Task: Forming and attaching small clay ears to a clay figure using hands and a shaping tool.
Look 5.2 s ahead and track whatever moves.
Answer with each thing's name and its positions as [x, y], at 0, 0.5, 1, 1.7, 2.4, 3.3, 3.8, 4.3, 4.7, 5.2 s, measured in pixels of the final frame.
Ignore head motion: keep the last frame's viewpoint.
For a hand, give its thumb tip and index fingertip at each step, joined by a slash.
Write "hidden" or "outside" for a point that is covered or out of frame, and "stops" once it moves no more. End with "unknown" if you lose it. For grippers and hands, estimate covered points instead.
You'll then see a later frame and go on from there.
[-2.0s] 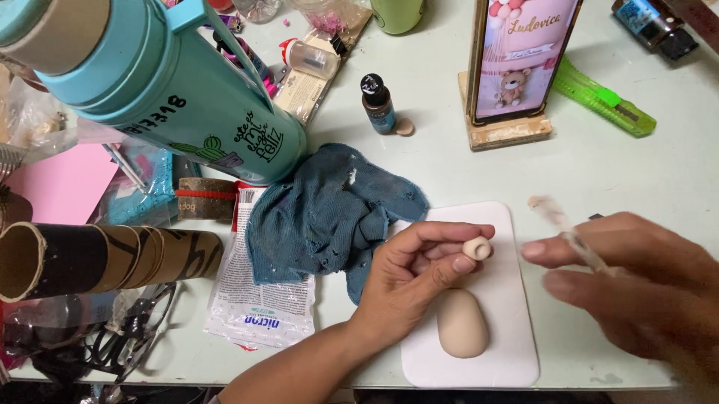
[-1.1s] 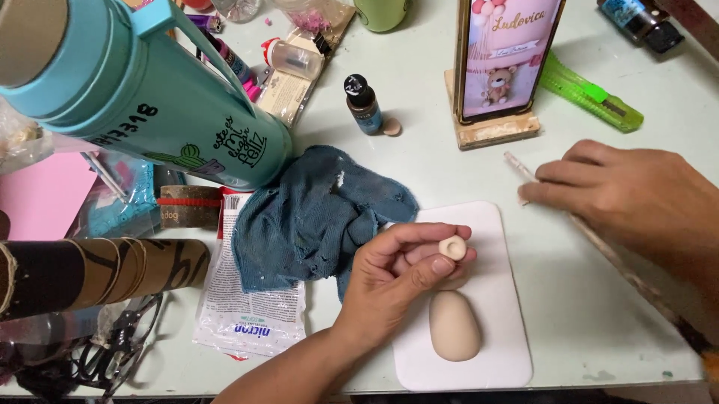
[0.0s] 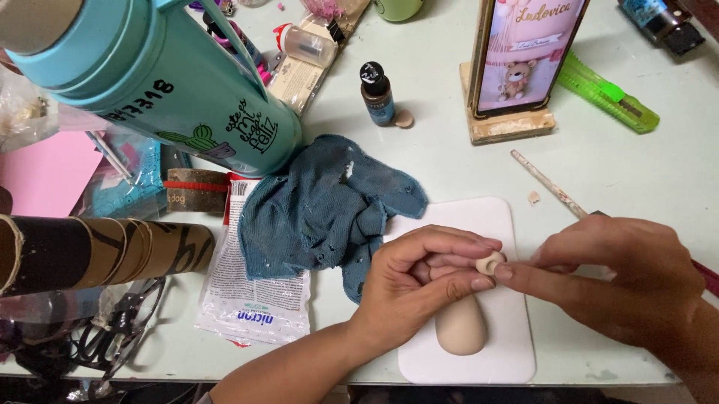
small dimpled clay ear: [491, 264] [491, 268] [490, 269] [488, 269] [486, 267] [470, 248] [476, 265] [495, 272] stops
left hand: [482, 285]/[485, 250] [485, 288]/[485, 262] [486, 290]/[485, 263] [482, 285]/[481, 253] [482, 285]/[484, 254] [479, 278]/[473, 233] [478, 274]/[481, 246] [487, 288]/[476, 247] [482, 287]/[486, 251] [482, 288]/[482, 247]
right hand: [503, 270]/[536, 280] [505, 261]/[512, 263] [511, 263]/[509, 262] [503, 274]/[506, 260] [515, 269]/[511, 257] [562, 202]/[529, 190] [519, 273]/[517, 223] [494, 253]/[526, 278] [502, 257]/[532, 262] [502, 254]/[539, 258]

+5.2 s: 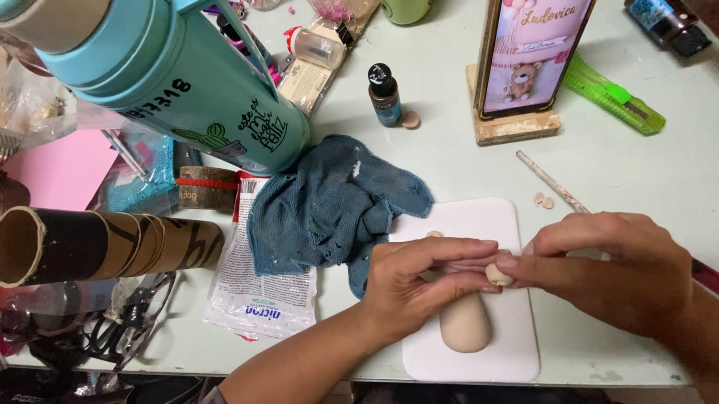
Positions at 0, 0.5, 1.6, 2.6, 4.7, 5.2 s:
small dimpled clay ear: [499, 273] [500, 282] [506, 277] [477, 239] [450, 213] [489, 249]
paint-stained paintbrush: [581, 208] [581, 208] [581, 208] [581, 208] [603, 185] [588, 195]
left hand: [486, 285]/[486, 245] [490, 289]/[483, 250] [488, 281]/[481, 240] [481, 258]/[481, 227] [454, 237]/[456, 198] [478, 263]/[473, 221]
right hand: [507, 253]/[543, 256] [499, 275]/[512, 277] [512, 282]/[507, 268] [590, 231]/[613, 211] [620, 198]/[621, 189] [508, 285]/[497, 241]

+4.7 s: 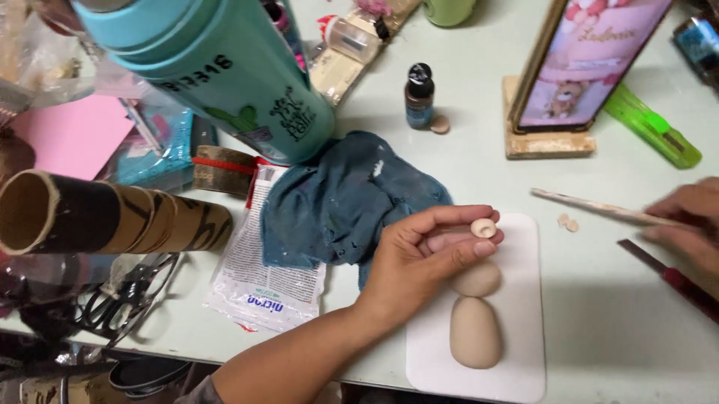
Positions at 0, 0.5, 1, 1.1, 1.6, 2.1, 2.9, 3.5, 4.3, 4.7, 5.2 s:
small dimpled clay ear: [484, 228] [519, 269] [520, 272] [520, 271] [525, 271] [516, 262] [525, 253] [528, 254] [528, 245] [493, 241] [489, 244]
paint-stained paintbrush: [631, 214] [575, 198] stops
left hand: [487, 253]/[490, 213] [507, 282]/[504, 238] [509, 281]/[504, 246] [507, 279]/[503, 245] [488, 246]/[545, 237] [502, 257]/[533, 245] [491, 251]/[526, 238] [500, 258]/[534, 240] [479, 241]/[509, 222] [423, 265]/[418, 225] [442, 285]/[415, 280]
right hand: [645, 229]/[646, 220] [532, 307]/[527, 262] [522, 281]/[528, 272] [519, 305]/[530, 263] [517, 271]/[537, 271] [512, 264]/[519, 251] [521, 249]/[531, 250] [530, 245]/[540, 259] [567, 259]/[548, 260] [517, 243]/[494, 238] [502, 242]/[495, 241]

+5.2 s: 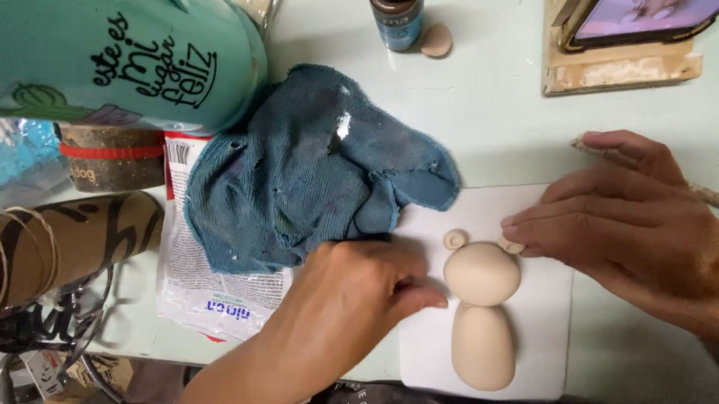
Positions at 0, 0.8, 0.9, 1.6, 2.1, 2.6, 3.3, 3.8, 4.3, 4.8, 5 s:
small dimpled clay ear: [455, 239] [455, 239] [455, 239] [455, 239] [455, 239] [451, 242] [456, 243] [455, 245] [455, 249] stops
left hand: [440, 296]/[404, 292] [462, 295]/[436, 283] [460, 295]/[440, 283] [428, 299]/[392, 288] [440, 310]/[435, 217] [438, 299]/[439, 215] [424, 276]/[447, 210] [420, 268]/[453, 215] [427, 263]/[456, 233] [427, 281]/[457, 263] [429, 283]/[456, 256]
right hand: [530, 241]/[521, 242] [533, 241]/[513, 234] [524, 240]/[512, 237] [526, 250]/[507, 226] [523, 253]/[508, 224] [523, 253]/[509, 226] [516, 249]/[507, 227] [513, 252]/[504, 221] [520, 251]/[521, 241] [525, 254]/[502, 215] [520, 244]/[517, 209]

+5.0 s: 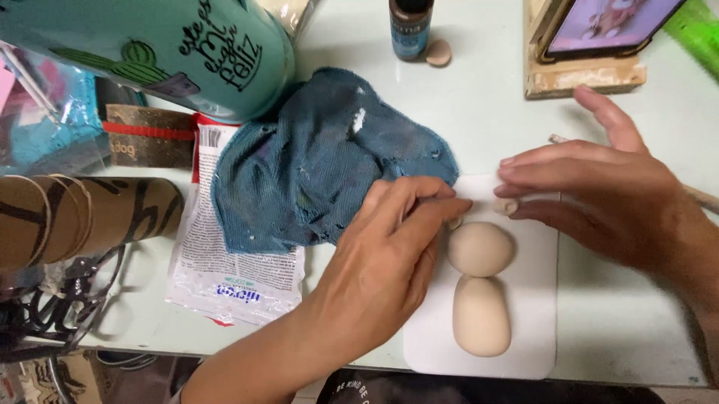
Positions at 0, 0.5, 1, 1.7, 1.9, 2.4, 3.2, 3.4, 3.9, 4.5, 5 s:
small dimpled clay ear: [506, 205] [518, 211] [522, 220] [517, 224] [514, 224] [508, 222] [504, 222] [505, 220] [505, 217] [530, 226] [485, 313]
left hand: [440, 225]/[462, 200] [475, 254]/[503, 199] [477, 262]/[511, 209] [460, 251]/[492, 214] [444, 247]/[455, 195] [448, 263]/[424, 255] [462, 258]/[443, 246] [462, 257]/[444, 241] [461, 255]/[438, 241] [399, 164]/[423, 134] [372, 189]/[548, 155]
right hand: [510, 215]/[507, 176] [545, 225]/[573, 167] [548, 218]/[536, 195] [541, 238]/[517, 208] [529, 235]/[525, 191] [521, 227]/[516, 188] [511, 236]/[505, 189] [509, 223]/[506, 186] [527, 226]/[519, 180] [532, 233]/[521, 212] [522, 304]/[501, 231]

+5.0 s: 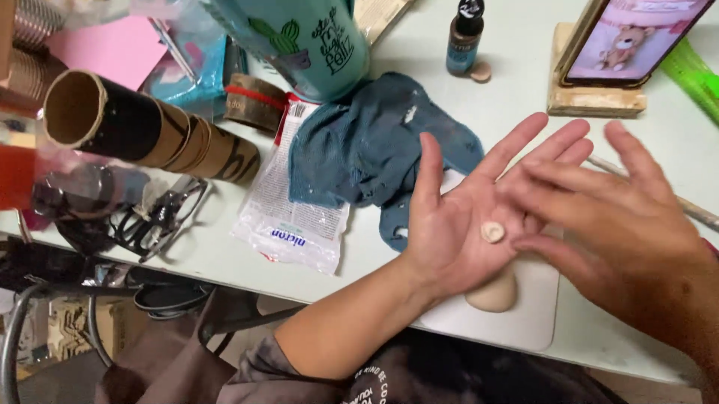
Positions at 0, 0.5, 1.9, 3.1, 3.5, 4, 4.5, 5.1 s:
small dimpled clay ear: [492, 232] hidden [510, 265] [570, 259] [558, 241] [562, 233] [563, 227] [572, 232]
paint-stained paintbrush: [692, 210] [692, 210] [692, 210] [692, 210] [692, 210] [674, 166] [662, 234] [645, 330]
left hand: [424, 131]/[547, 116] [433, 189]/[535, 134] [427, 182]/[547, 123] [558, 241]/[587, 257] [551, 235]/[576, 226] [548, 236]/[572, 217] [548, 226]/[569, 209] [558, 234]/[579, 212]
right hand: [523, 254]/[512, 189] [576, 200]/[655, 47] [549, 340]/[564, 265] [570, 272]/[575, 245] [670, 213]/[690, 183] [695, 198]/[693, 164] outside [670, 376]/[687, 360]

